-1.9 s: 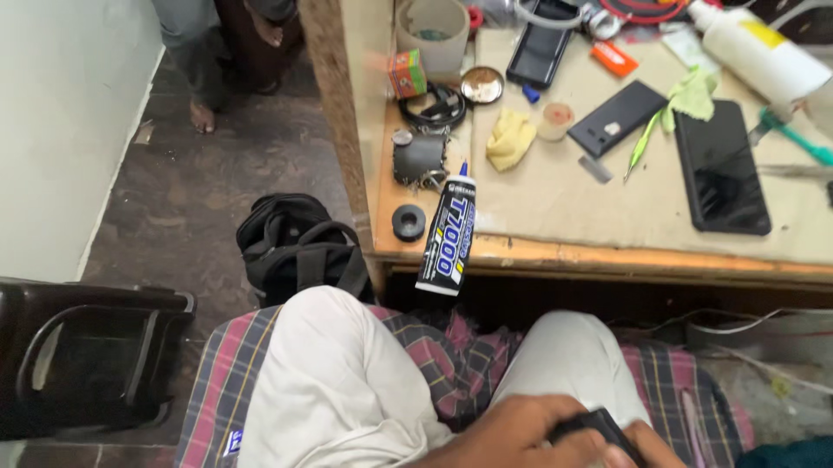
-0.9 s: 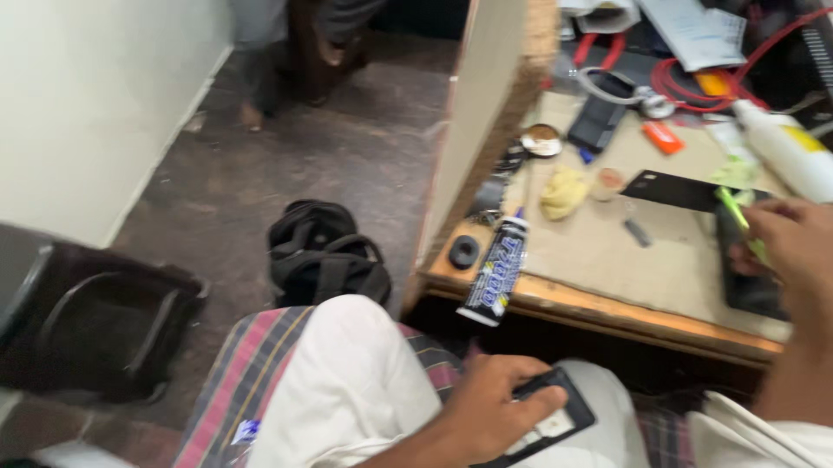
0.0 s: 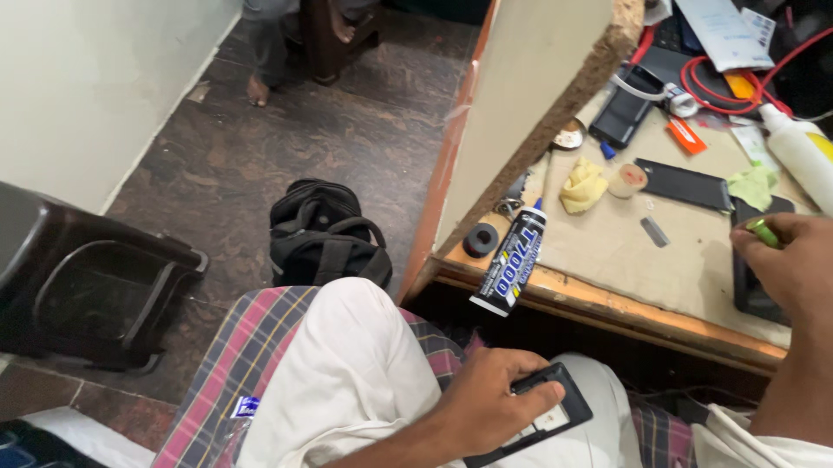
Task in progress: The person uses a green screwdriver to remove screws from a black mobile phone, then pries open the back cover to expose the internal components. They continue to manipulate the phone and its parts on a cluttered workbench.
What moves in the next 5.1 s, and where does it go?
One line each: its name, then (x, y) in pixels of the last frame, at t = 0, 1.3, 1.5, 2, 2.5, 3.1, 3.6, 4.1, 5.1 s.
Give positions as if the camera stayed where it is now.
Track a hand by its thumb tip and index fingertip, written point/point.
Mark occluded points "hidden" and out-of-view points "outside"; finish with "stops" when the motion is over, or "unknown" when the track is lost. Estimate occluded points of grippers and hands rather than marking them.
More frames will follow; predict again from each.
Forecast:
black mobile phone with open back: (540, 416) (588, 408) (593, 410) (611, 421) (615, 432) (606, 465) (601, 458) (598, 452) (683, 284)
green screwdriver: (764, 234) (640, 387) (640, 406) (642, 441) (662, 443) outside outside outside (763, 358)
left hand: (557, 391)/(555, 386) (595, 406)/(576, 397) (593, 417)/(571, 408) (599, 456)/(575, 455) (608, 467)/(572, 467) outside (592, 464)/outside (591, 462)/(560, 467) (728, 313)/(710, 295)
right hand: (731, 236)/(743, 233) (615, 395)/(612, 388) (616, 407)/(615, 401) (625, 435)/(632, 425) (630, 442)/(635, 423) (679, 456)/(665, 441) outside outside (732, 341)/(752, 340)

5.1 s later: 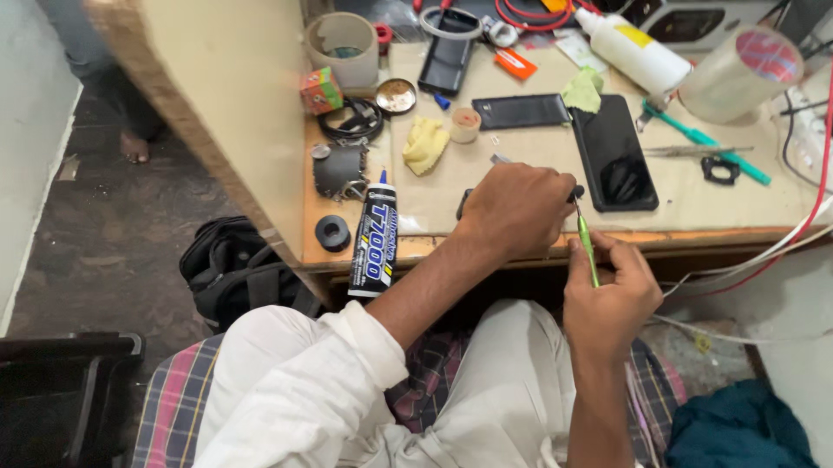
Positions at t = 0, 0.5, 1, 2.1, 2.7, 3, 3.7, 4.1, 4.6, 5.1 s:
black mobile phone with open back: (527, 202) (524, 202) (523, 202) (522, 197) (521, 200) (520, 198) (519, 206) (518, 203) (518, 199) (547, 192)
green screwdriver: (587, 247) (585, 234) (584, 234) (588, 232) (596, 238) (587, 236) (594, 237) (597, 254) (587, 255) (607, 259)
right hand: (577, 240)/(592, 232) (586, 234)/(593, 232) (583, 234)/(584, 241) (584, 237)/(596, 238) (584, 237)/(596, 231) (577, 231)/(588, 231) (587, 241)/(595, 239) (598, 221)/(593, 236) (583, 234)/(585, 228) (593, 237)/(603, 226)

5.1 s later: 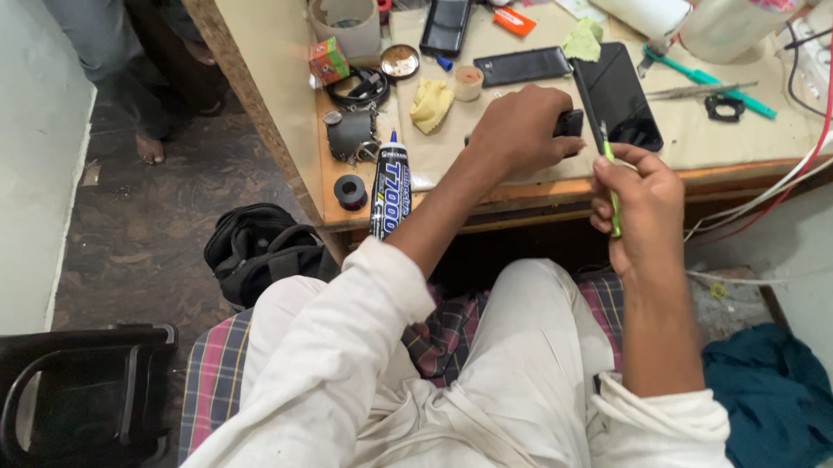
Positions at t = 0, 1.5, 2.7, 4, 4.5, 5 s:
black mobile phone with open back: (553, 127) (551, 264) (543, 288) (559, 298) (564, 311) (557, 316)
green screwdriver: (612, 182) (642, 240) (622, 280) (622, 290) (631, 297) (620, 299)
left hand: (579, 147)/(559, 123) (555, 219)/(562, 194) (558, 350)/(571, 334) (566, 322)/(560, 289) (572, 343)/(568, 301) (559, 342)/(552, 301)
right hand: (598, 162)/(607, 153) (593, 238)/(611, 223) (574, 274)/(579, 268) (577, 294)/(587, 278) (582, 305)/(589, 290) (571, 311)/(575, 293)

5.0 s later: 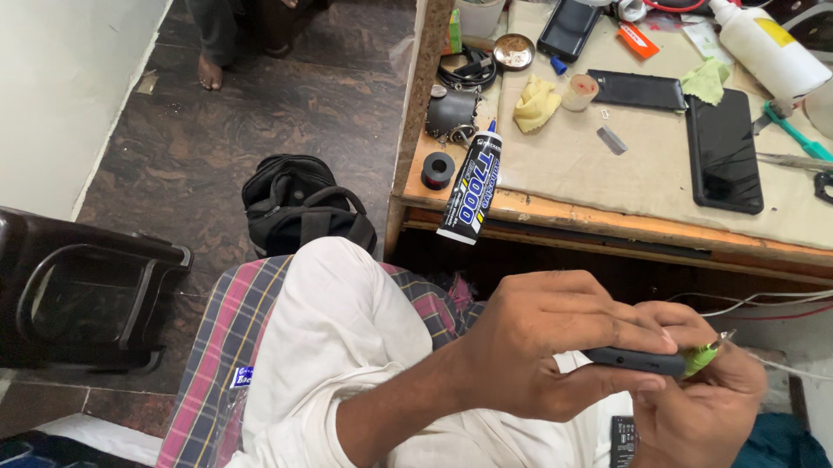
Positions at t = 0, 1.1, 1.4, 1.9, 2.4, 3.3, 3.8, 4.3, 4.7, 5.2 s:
black mobile phone with open back: (634, 359) (505, 301) (503, 295) (501, 283) (503, 286) (504, 285) (490, 287) (486, 283) (491, 285) (490, 290)
green screwdriver: (699, 359) (620, 150) stops
left hand: (653, 390)/(658, 346) (535, 260)/(531, 255) (508, 246)/(512, 239) (488, 246)/(490, 236) stops
right hand: (636, 356)/(644, 339) (610, 155)/(618, 138) (585, 141)/(592, 120) (494, 95)/(500, 82) (489, 109)/(493, 100) (490, 118)/(493, 109) (491, 101)/(498, 82) (495, 92)/(517, 89) (489, 91)/(486, 77) (494, 92)/(497, 84)

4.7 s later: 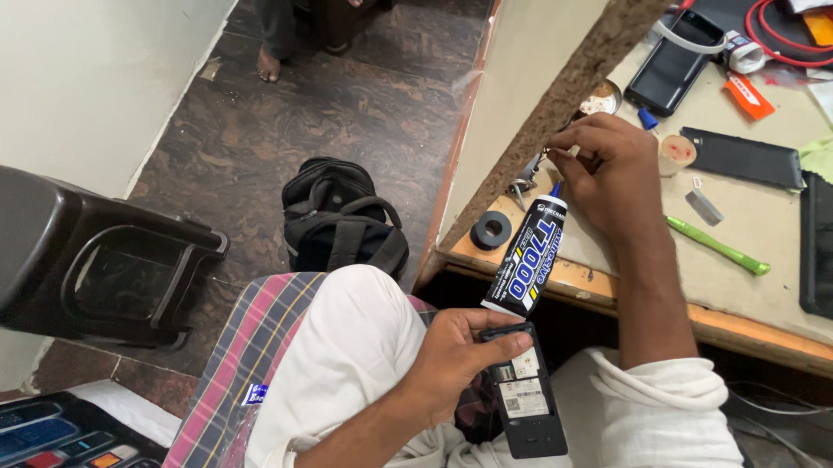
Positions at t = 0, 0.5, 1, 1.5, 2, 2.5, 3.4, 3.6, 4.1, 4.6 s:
black mobile phone with open back: (523, 389) (522, 396) (540, 424) outside outside outside (541, 436) (536, 440) (533, 446) (556, 452)
green screwdriver: (709, 242) (709, 242) (709, 242) (709, 242) (709, 242) (709, 242) (626, 459) (623, 467) outside outside
left hand: (524, 340)/(527, 327) (520, 348)/(525, 332) (546, 383)/(545, 352) outside/(566, 424) outside/(574, 464) (554, 444)/(554, 418) (530, 406)/(547, 384) (526, 406)/(541, 386) (527, 418)/(543, 401) (557, 431)/(568, 406)
right hand: (552, 157)/(552, 142) (558, 158)/(563, 149) (594, 379)/(605, 360) (603, 457)/(618, 444) outside/(625, 466) (685, 352)/(691, 336) (614, 467)/(632, 431) (604, 465)/(619, 427) outside/(620, 440) outside/(650, 453)

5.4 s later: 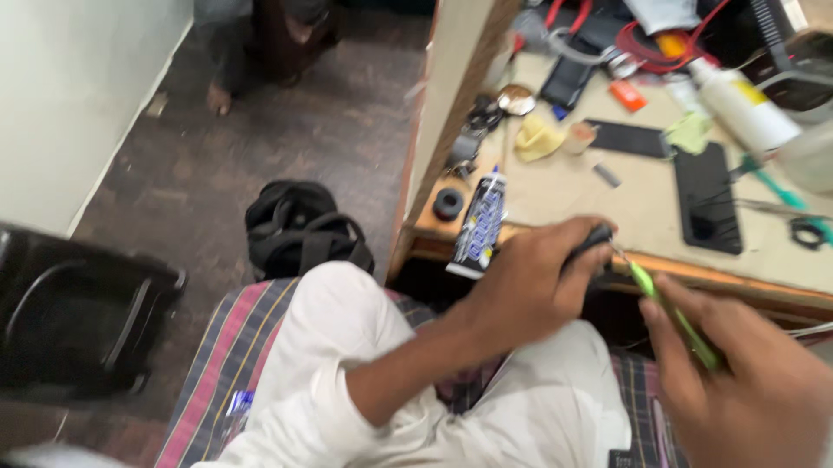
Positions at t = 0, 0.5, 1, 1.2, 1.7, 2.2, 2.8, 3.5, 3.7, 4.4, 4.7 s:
black mobile phone with open back: (588, 247) (650, 175) (645, 185) (651, 199) (660, 187) (660, 186) (664, 178) (654, 156) (654, 156) (652, 151) (656, 158)
green screwdriver: (668, 308) (708, 223) (711, 235) (720, 243) (709, 237) (701, 224) (709, 231) (708, 222) (707, 218) (718, 198) (703, 177)
left hand: (597, 254)/(600, 236) (658, 184)/(659, 169) (661, 197)/(666, 181) (672, 212)/(682, 190) (674, 197)/(685, 176) (676, 199)/(686, 179) (675, 190)/(683, 170) (676, 170)/(682, 149) (675, 171)/(681, 150) (688, 155)/(693, 148) (691, 155)/(683, 149)
right hand: (645, 314)/(662, 289) (672, 222)/(692, 220) (670, 231)/(685, 231) (681, 239)/(702, 243) (673, 222)/(671, 224) (674, 232)/(684, 231) (674, 226)/(687, 225) (667, 211)/(686, 203) (665, 206)/(685, 198) (677, 200)/(699, 189) (680, 196)/(687, 196)

